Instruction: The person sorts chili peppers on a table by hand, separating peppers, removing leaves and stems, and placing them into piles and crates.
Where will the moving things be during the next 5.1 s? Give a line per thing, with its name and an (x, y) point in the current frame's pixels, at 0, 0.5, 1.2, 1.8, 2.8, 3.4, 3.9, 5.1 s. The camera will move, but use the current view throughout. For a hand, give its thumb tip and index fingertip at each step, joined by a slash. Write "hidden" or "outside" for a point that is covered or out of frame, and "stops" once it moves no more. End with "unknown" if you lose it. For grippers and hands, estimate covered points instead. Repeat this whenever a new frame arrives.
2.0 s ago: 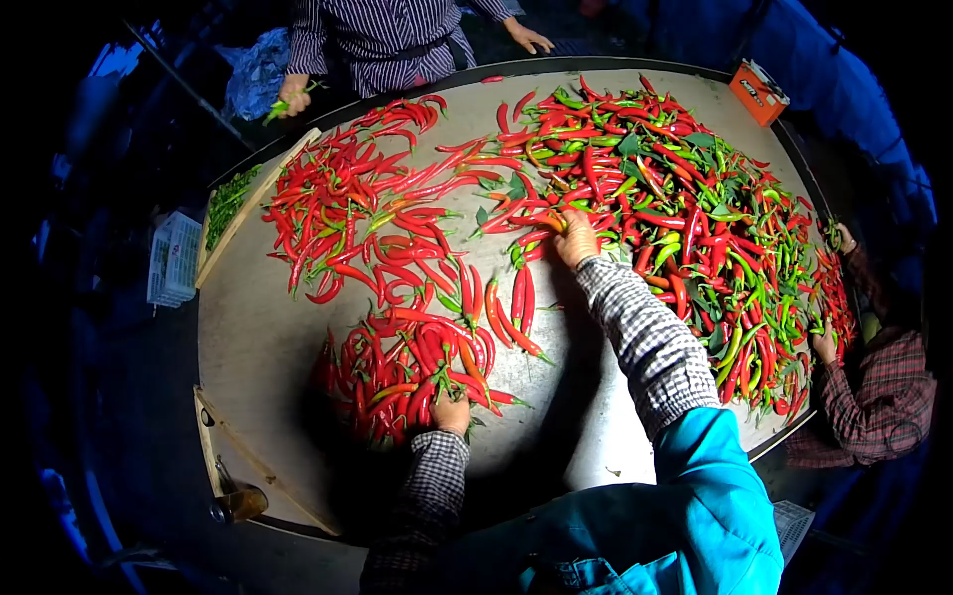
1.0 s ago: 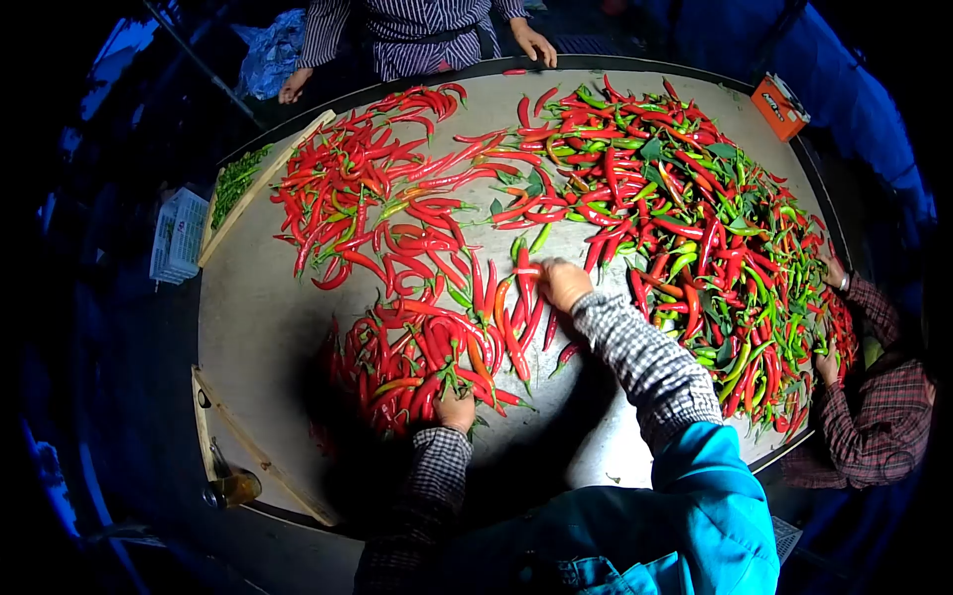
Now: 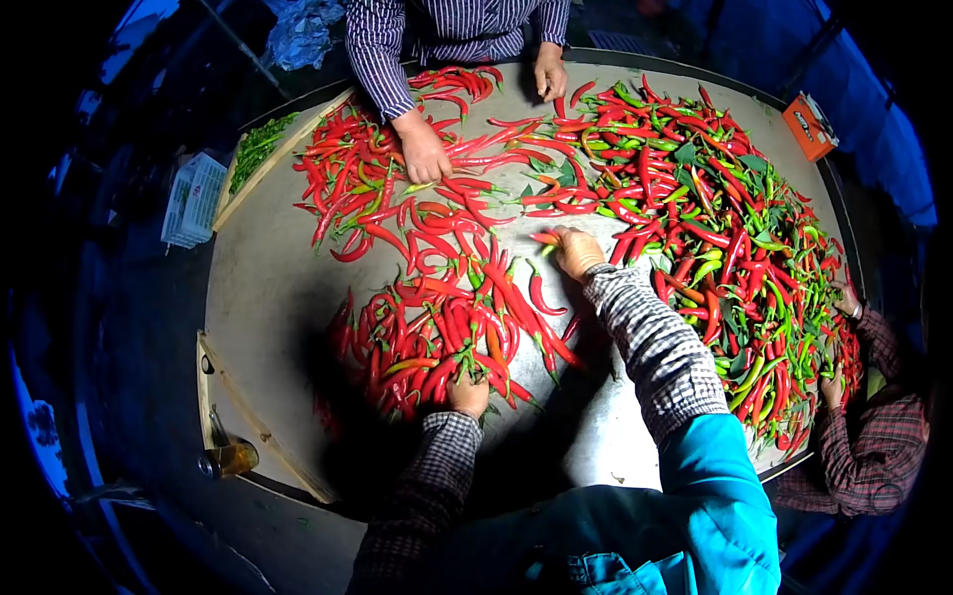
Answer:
bunch of pepper leaves and stems: (469, 366) (470, 365) (472, 364) (471, 361) (468, 396) (591, 396) (544, 404) (472, 377)
small handful of green chili peppers: (548, 247) (521, 253) (481, 263) (555, 321) (675, 521) hidden hidden hidden
left hand: (483, 372)/(475, 370) (485, 374)/(475, 370) (484, 372)/(476, 361) (485, 370)/(472, 356) (474, 384)/(463, 374) (599, 400)/(602, 383) (546, 414)/(553, 395) (478, 365)/(477, 362)
right hand: (559, 250)/(550, 232) (469, 268)/(471, 271) (491, 275)/(494, 264) (550, 307)/(552, 304) (686, 528)/(688, 529) (761, 462)/(766, 458) (623, 359)/(635, 311) (622, 235)/(639, 207)

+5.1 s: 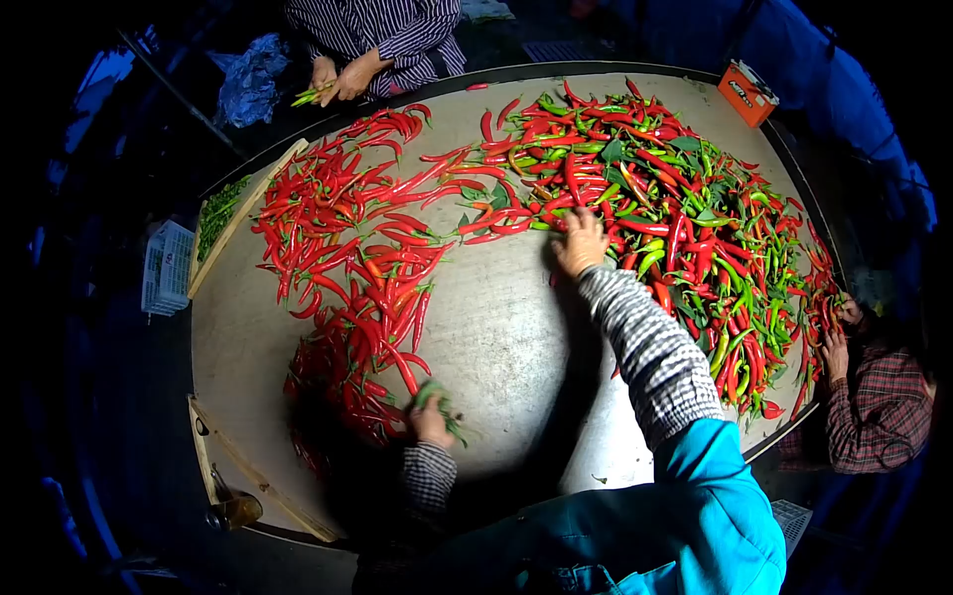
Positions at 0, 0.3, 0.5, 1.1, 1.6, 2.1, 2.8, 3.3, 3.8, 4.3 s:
bunch of pepper leaves and stems: (436, 405) (454, 402) stops
large handful of green chili peppers: hidden hidden hidden hidden (534, 249) (516, 228) (504, 245) (484, 202) (469, 202) (496, 370)
straight red chili pepper: hidden hidden (522, 294) (481, 292) stops
long red chili pepper: hidden (545, 282) (537, 321) (511, 331) stops
left hand: (440, 392)/(439, 390) (464, 388)/(463, 388) stops
right hand: (556, 246)/(568, 215) (547, 285)/(550, 244) (556, 341)/(544, 299) (559, 251)/(558, 231) (544, 280)/(561, 280) (535, 229)/(531, 211) (519, 249)/(509, 234) (486, 214)/(491, 201) (480, 211)/(479, 203) (489, 386)/(483, 374)

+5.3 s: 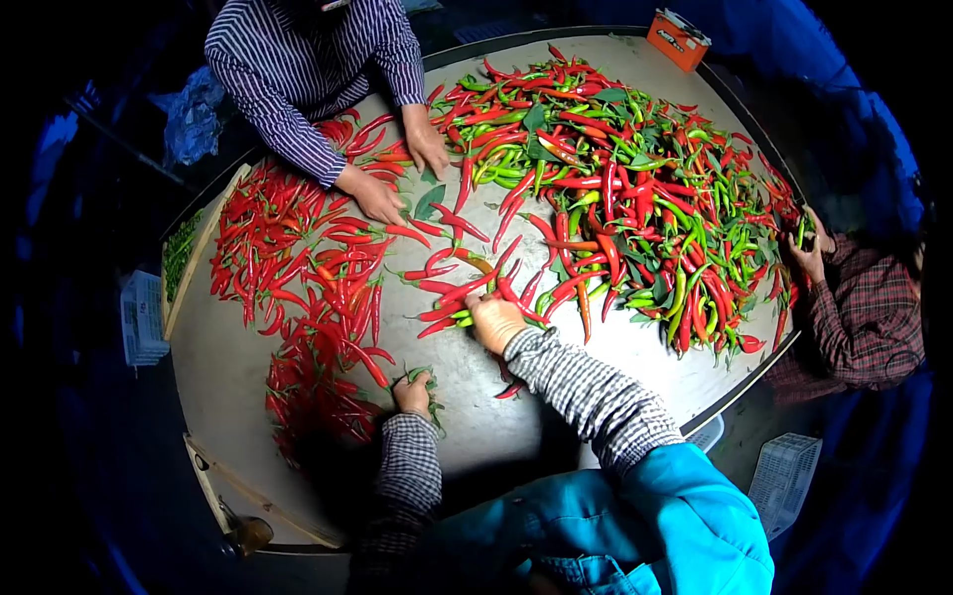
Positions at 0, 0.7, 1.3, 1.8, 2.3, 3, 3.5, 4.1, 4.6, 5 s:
bunch of pepper leaves and stems: (423, 385) (423, 387) (424, 386) (424, 387) (425, 396) (423, 395) (424, 391) (463, 388) (433, 410) (433, 409)
large handful of green chili peppers: (469, 314) (580, 352) (552, 312) (544, 321) (721, 439) hidden hidden hidden hidden hidden
orange-red chili pepper: (584, 309) (584, 309) (584, 309) (584, 309) (584, 309) (584, 309) (584, 309) (584, 309) (549, 288) (516, 347)
left hand: (428, 372)/(426, 372) (426, 373)/(427, 374) (426, 370)/(426, 373) (426, 372)/(425, 373) (423, 369)/(421, 374) (421, 374)/(416, 378) (426, 371)/(426, 374) (455, 373)/(463, 370) (426, 382)/(431, 390) (430, 385)/(431, 388)
right hand: (478, 320)/(474, 303) (568, 340)/(567, 341) (552, 324)/(553, 312) (530, 315)/(533, 312) (719, 430)/(712, 426) (671, 406)/(673, 401) (523, 323)/(522, 320) (474, 400)/(465, 390) (547, 327)/(541, 301) (580, 311)/(572, 288)

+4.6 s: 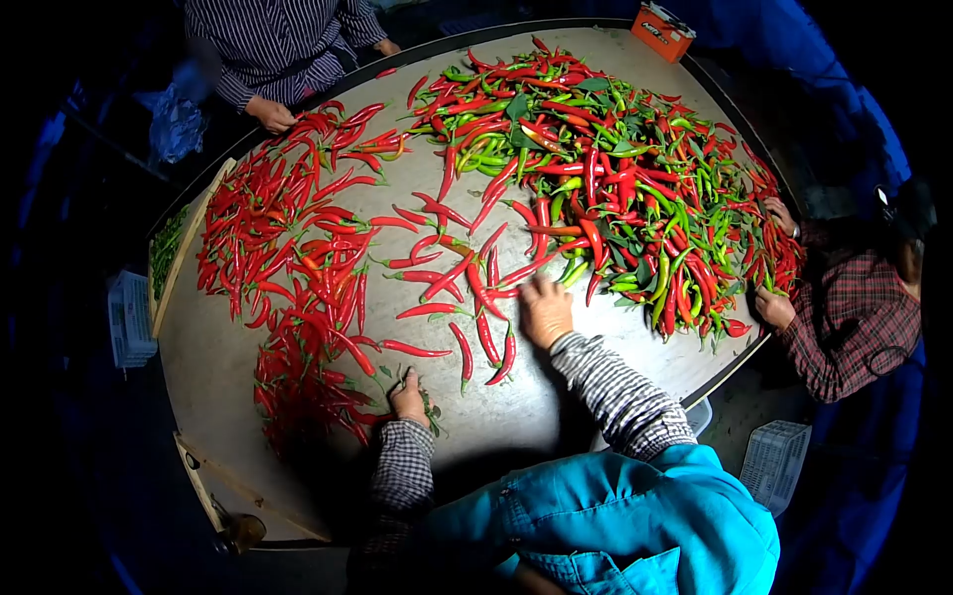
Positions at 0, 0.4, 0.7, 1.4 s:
orange-red chili pepper: (533, 274) (501, 332) stops
right hand: (531, 311)/(525, 285) (564, 295)/(555, 272) (572, 286)/(569, 276) (532, 221)/(540, 214)

